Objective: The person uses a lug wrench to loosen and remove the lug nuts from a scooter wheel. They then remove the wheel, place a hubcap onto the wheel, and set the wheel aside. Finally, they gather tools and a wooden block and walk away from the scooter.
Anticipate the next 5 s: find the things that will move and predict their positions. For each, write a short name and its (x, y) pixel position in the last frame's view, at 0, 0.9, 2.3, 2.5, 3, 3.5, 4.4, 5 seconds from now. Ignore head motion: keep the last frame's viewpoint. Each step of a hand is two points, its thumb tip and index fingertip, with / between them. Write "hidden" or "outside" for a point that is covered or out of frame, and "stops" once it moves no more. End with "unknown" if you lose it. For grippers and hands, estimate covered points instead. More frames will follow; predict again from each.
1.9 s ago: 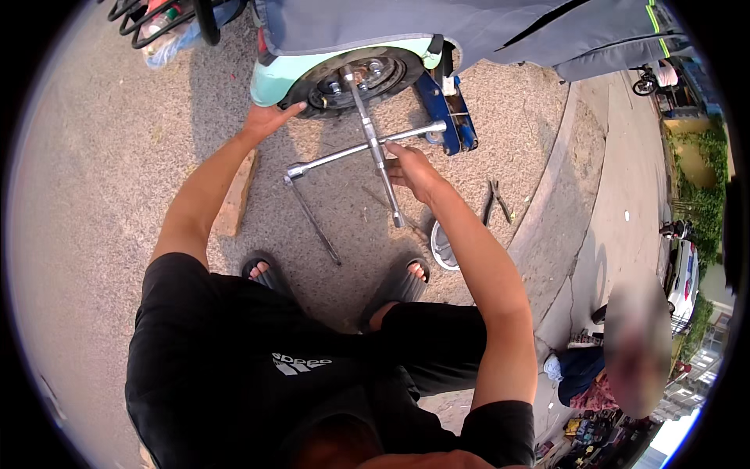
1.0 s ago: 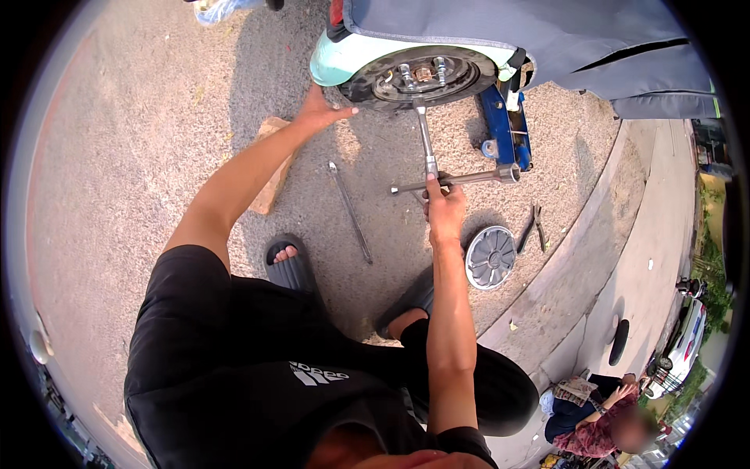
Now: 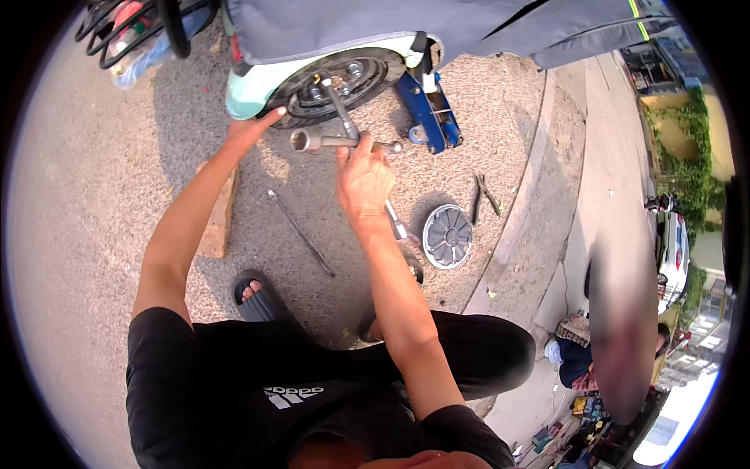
chrome cross lug wrench: (357, 143) (357, 142) (352, 162) (352, 155) (357, 133) (350, 143) (351, 146) (389, 149)
black scooter wheel: (337, 83) (331, 74) (328, 79) (322, 77) (328, 70) stops
left hand: (284, 110)/(267, 93) (282, 111)/(263, 90) (278, 115)/(261, 95) (276, 116)/(261, 97) (279, 99)/(264, 86) (276, 110)/(249, 98) (276, 106)/(245, 91) (284, 116)/(251, 99)
right hand: (342, 149)/(366, 142) (334, 150)/(365, 133) (355, 136)/(367, 146) (327, 145)/(320, 165) (298, 149)/(292, 154) (362, 151)/(346, 144) (344, 125)/(341, 133) (384, 132)/(379, 135)

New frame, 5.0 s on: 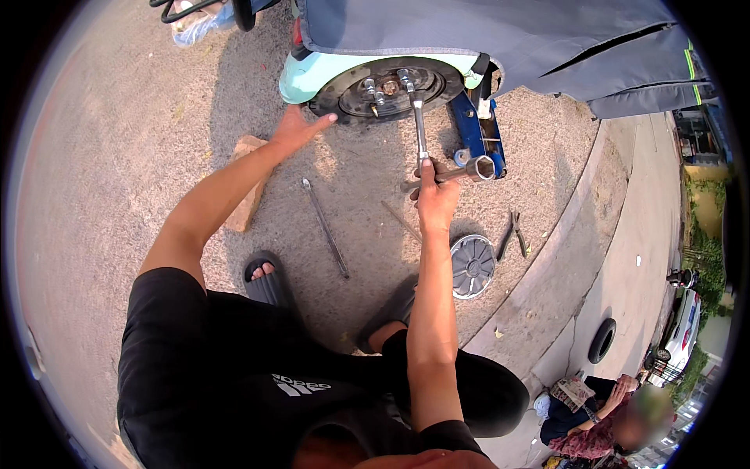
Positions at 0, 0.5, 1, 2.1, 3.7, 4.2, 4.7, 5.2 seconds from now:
chrome cross lug wrench: (427, 178) (411, 151) (404, 157) (420, 161) (411, 160) (414, 158) (399, 181) (387, 177)
black scooter wheel: (389, 88) (381, 86) (369, 87) (384, 91) (383, 90) (388, 90) (384, 102) (377, 96)
left hand: (334, 117)/(305, 90) (332, 109)/(312, 84) (320, 111)/(300, 85) (337, 114)/(325, 90) (333, 112)/(315, 83) (336, 113)/(321, 84) (332, 128)/(313, 97) (324, 127)/(306, 104)
right hand: (426, 160)/(420, 162) (402, 139)/(415, 140) (415, 148)/(421, 159) (407, 149)/(424, 159) (427, 127)/(404, 141) (484, 151)/(495, 152) (444, 160)/(450, 165) (445, 167)/(444, 165)

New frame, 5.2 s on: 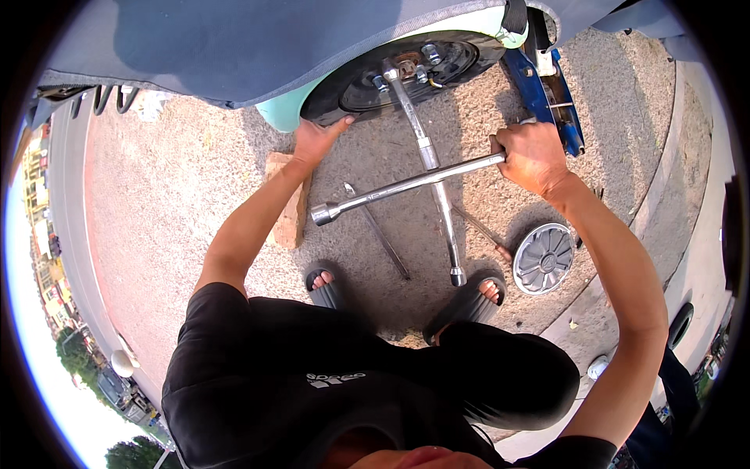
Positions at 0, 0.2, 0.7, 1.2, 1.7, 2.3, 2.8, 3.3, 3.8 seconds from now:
chrome cross lug wrench: (434, 176) (429, 193) (437, 147) (490, 188) (473, 166) (459, 165) (444, 161) (450, 159) (446, 173)
black scooter wheel: (405, 69) (401, 79) (403, 55) (405, 52) (404, 58) (407, 62) (406, 62) (412, 66) (417, 74)
left hand: (351, 125)/(325, 100) (351, 133)/(327, 109) (344, 105)/(314, 79) (359, 112)/(325, 96) (357, 108)/(321, 75) (356, 108)/(329, 72) (355, 109)/(322, 72) (357, 109)/(333, 75) (354, 118)/(330, 90)
right hand: (505, 154)/(504, 151) (485, 162)/(485, 164) (472, 156)/(481, 152) (483, 170)/(472, 184) (460, 154)/(462, 174) (451, 152)/(452, 178) (431, 134)/(423, 149) (538, 141)/(541, 134) (529, 167)/(536, 161)

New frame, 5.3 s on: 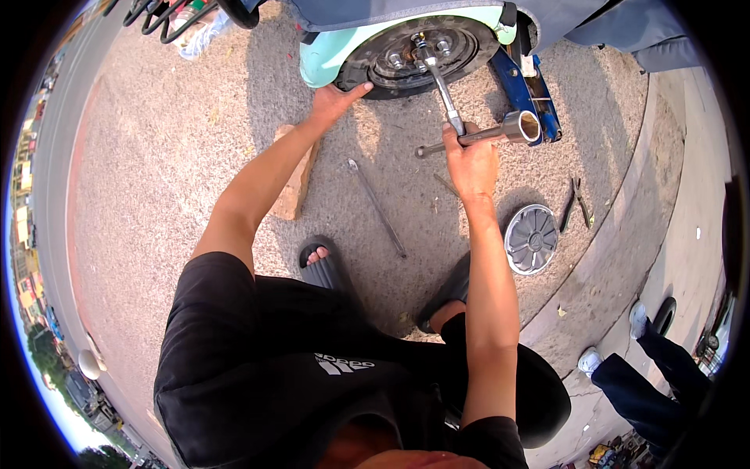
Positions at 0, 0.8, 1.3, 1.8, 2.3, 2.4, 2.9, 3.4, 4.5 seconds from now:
chrome cross lug wrench: (464, 140) (460, 126) (467, 126) (451, 128) (452, 133) (447, 141) (455, 125) (455, 143) (445, 219)
left hand: (373, 85)/(340, 60) (374, 86)/(351, 58) (370, 85)/(348, 61) (365, 91)/(341, 72) (367, 87)/(345, 66) (356, 93)/(334, 72) (368, 88)/(342, 73) (366, 81)/(338, 65) (402, 166)/(388, 146)
right hand: (446, 127)/(457, 135) (506, 121)/(544, 109) (540, 122)/(543, 123) (517, 118)/(520, 121) (521, 132)/(527, 134) (518, 138)/(522, 139) (521, 115)/(515, 90) (454, 126)/(449, 141) (559, 220)/(579, 209)

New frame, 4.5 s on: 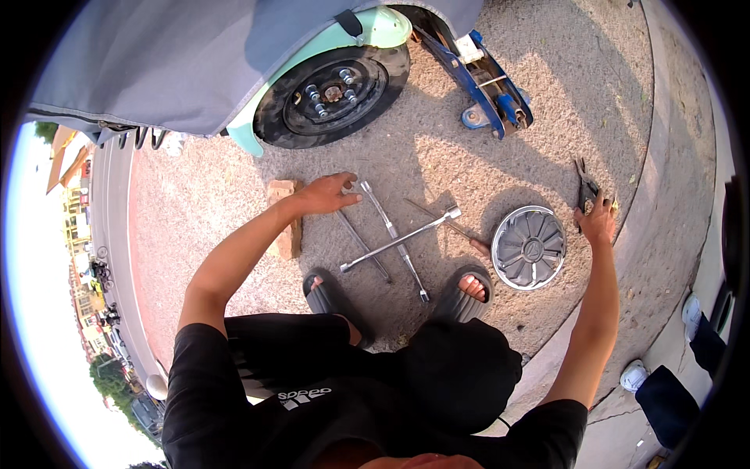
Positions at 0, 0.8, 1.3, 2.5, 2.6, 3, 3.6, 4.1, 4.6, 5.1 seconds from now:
blue floor jack: (485, 84) (485, 84) (485, 84) (485, 84) (485, 84) (485, 83) (531, 108) (550, 142) (560, 144) (597, 194)
dark-handled pliers: (587, 188) (537, 152) (532, 146) (538, 139) (537, 137) (541, 142) (619, 202) (583, 303) stops
tan brick-like block: (284, 219) (284, 219) (284, 219) (284, 219) (284, 219) (284, 219) (284, 219) (284, 219) (289, 216) (302, 209)
left hand: (361, 198)/(354, 180) (548, 154)/(554, 172) (544, 149)/(549, 165) (559, 147)/(563, 159) (551, 159)/(549, 164) (485, 75)/(477, 66) (588, 148)/(574, 141) (574, 220)/(579, 200) (308, 222)/(276, 194) (312, 223)/(289, 181)
right hand: (578, 211)/(600, 191) (540, 183)/(544, 178) (537, 178)/(545, 175) (565, 168)/(573, 153) (562, 162)/(570, 145) (567, 163)/(571, 148) (640, 227)/(641, 217) (600, 253)/(636, 235) (602, 194)/(617, 155) (612, 233)/(628, 211)

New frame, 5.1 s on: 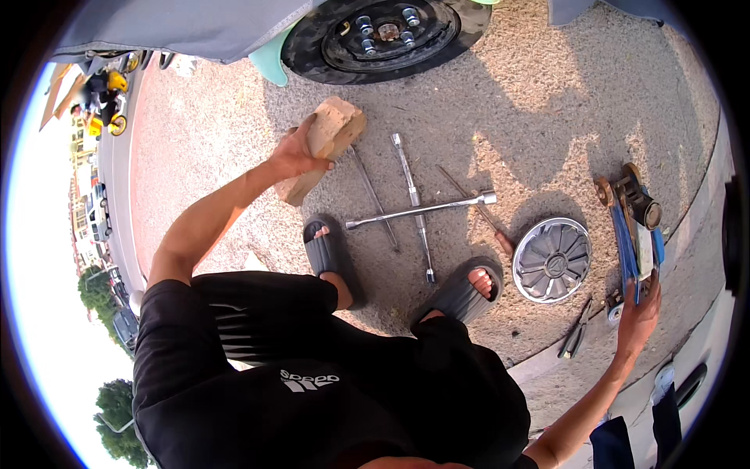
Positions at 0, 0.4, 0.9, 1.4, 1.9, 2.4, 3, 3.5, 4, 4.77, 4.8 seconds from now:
chrome cross lug wrench: (417, 211) (417, 211) (417, 211) (416, 216) (420, 212) (439, 183) (467, 121) (473, 118) (465, 106) (464, 113) (468, 111)
tan brick-like block: (321, 148) (535, 100) (530, 91) (524, 64) (497, 53) (502, 58) stops
left hand: (328, 166)/(313, 113) (545, 113)/(510, 73) (424, 222)/(418, 186) (393, 226)/(394, 205) (401, 230)/(396, 209) (431, 195)/(419, 185) (459, 139)/(457, 124) (468, 142)/(467, 141) (472, 132)/(442, 130) (434, 138)/(411, 139) (436, 137)/(411, 138)
right hand: (633, 284)/(655, 271) (534, 98)/(562, 97) (518, 87)/(555, 82) (494, 95)/(536, 71) (482, 73)/(509, 33) (470, 183)/(440, 195) (456, 105)/(465, 130) (450, 102)/(468, 119) (506, 75)/(513, 80) (553, 90)/(558, 96) (553, 89)/(558, 97)

